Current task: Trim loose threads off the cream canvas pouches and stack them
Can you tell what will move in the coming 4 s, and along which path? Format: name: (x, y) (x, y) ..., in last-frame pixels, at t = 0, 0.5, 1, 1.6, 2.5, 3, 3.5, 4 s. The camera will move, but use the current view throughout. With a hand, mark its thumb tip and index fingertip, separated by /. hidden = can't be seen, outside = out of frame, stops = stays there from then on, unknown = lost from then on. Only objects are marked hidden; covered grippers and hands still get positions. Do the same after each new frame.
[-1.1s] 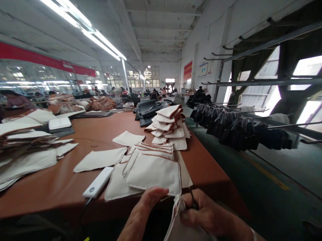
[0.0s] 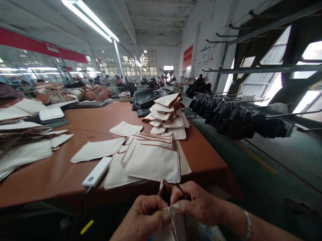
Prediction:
cream canvas pouch: (170, 222) (173, 220) (175, 217) (172, 212) (175, 209) (177, 208) (180, 213) (179, 216)
black thread snips: (184, 193) (180, 192) (180, 190) (180, 179) (183, 207) (188, 179) (183, 185) (191, 218)
left hand: (174, 214)/(170, 226) (174, 209)/(169, 220) (174, 204)/(169, 215) (172, 199)/(168, 210) unknown
right hand: (174, 211)/(176, 214) (172, 217)/(176, 208) (174, 205)/(177, 207) (184, 182)/(184, 199) (187, 211)/(199, 235) (181, 194)/(178, 185) (176, 205)/(177, 201) (186, 210)/(185, 215)

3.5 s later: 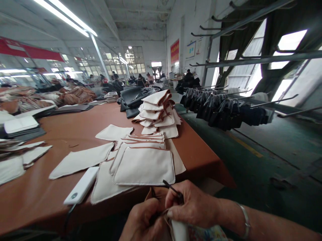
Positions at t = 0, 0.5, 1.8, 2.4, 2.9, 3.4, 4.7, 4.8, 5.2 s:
cream canvas pouch: (174, 226) (172, 232) (173, 229) (185, 224) outside (158, 235) (170, 230) stops
black thread snips: (176, 192) (185, 231) (183, 184) (189, 172) (168, 199) (171, 195) (172, 191) (173, 192) (178, 192)
right hand: (169, 218)/(169, 213) (179, 222)/(178, 228) (179, 205)/(178, 202) (187, 197)/(185, 195) outside/(162, 229) (163, 222)/(162, 212) (165, 220)/(168, 213) (167, 217)/(169, 212) (170, 213)/(169, 214)

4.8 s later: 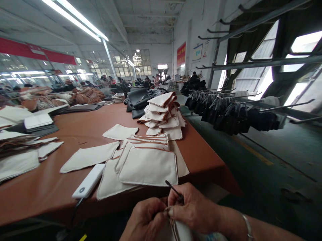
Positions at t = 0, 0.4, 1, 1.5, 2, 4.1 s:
cream canvas pouch: (174, 229) (174, 228) (176, 235) (186, 235) (186, 234) (184, 238)
black thread snips: (177, 193) (182, 193) (184, 193) (187, 193) (184, 200) (189, 203)
left hand: (168, 211)/(165, 225) (167, 213)/(167, 232) (173, 212)/(169, 235) (181, 225)/(168, 237) (180, 223)/(167, 237) (166, 220)/(170, 225)
right hand: (171, 216)/(172, 212) (174, 213)/(173, 214) (181, 228)/(180, 236) (180, 205)/(184, 221) (176, 226)/(184, 229) (185, 222)/(184, 227)

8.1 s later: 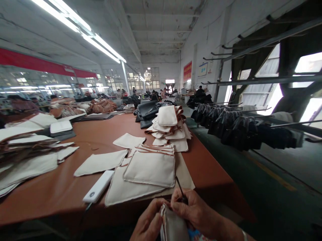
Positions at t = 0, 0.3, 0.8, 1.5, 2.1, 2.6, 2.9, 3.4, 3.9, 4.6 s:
cream canvas pouch: (174, 225) (172, 227) (168, 235) (177, 238) (177, 240) outside outside outside outside (175, 240)
black thread snips: (182, 192) (185, 194) (177, 231) (186, 203) (183, 206) (184, 206) (185, 207) (185, 206) (186, 204) (188, 213)
right hand: (173, 204)/(177, 209) (175, 214)/(177, 208) (174, 225)/(174, 231) (176, 219)/(179, 224) (177, 230)/(177, 229) (179, 228)/(180, 228) (178, 229)/(180, 229) (178, 229)/(180, 229) (179, 225)/(179, 225) (180, 227)/(180, 231)

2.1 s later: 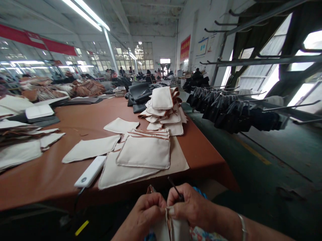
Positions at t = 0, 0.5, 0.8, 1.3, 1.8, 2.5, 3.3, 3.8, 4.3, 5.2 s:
cream canvas pouch: (171, 226) (173, 227) (173, 228) (173, 226) (174, 224) (168, 225) (174, 231) (178, 229) (176, 228) (165, 229)
black thread snips: (177, 191) (178, 191) (179, 192) (180, 191) (180, 189) (183, 197) (182, 197) (181, 197) (189, 196) (193, 181)
left hand: (167, 213)/(164, 219) (172, 214)/(167, 220) (170, 214)/(167, 220) (168, 212)/(166, 218) (167, 208)/(165, 215) (161, 193)/(163, 213) (178, 213)/(166, 226) (179, 211)/(168, 226) (178, 211)/(170, 223) (174, 213)/(167, 220)
right hand: (170, 216)/(171, 214) (173, 213)/(174, 212) (172, 215)/(174, 213) (172, 214)/(173, 213) (173, 210)/(173, 209) (174, 211)/(174, 215) (182, 224)/(175, 222) (178, 213)/(181, 218) (177, 212)/(181, 217) (171, 233)/(166, 207)

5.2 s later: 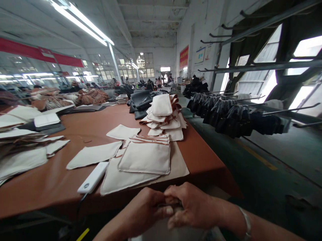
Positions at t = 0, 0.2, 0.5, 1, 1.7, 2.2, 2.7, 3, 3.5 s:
cream canvas pouch: (164, 229) (176, 221) (158, 224) (164, 220) (170, 217) (171, 220) (173, 221) (169, 222) (170, 227)
black thread snips: (190, 183) (191, 180) (182, 196) (180, 187) (181, 183) (177, 188) (181, 190) (185, 196) hidden
left hand: (172, 214)/(167, 222) (147, 230)/(144, 230) (150, 233)/(149, 227) (171, 221)/(162, 215) (173, 206)/(170, 213) (170, 204)/(168, 214) (165, 206)/(166, 214) (170, 190)/(172, 210) (175, 208)/(169, 222)
right hand: (169, 233)/(165, 209) (180, 199)/(182, 201) (177, 208)/(175, 205) (168, 206)/(170, 206) (172, 200)/(173, 201) (170, 210)/(173, 204) (175, 205)/(174, 206) (179, 210)/(176, 212) (181, 225)/(173, 220)

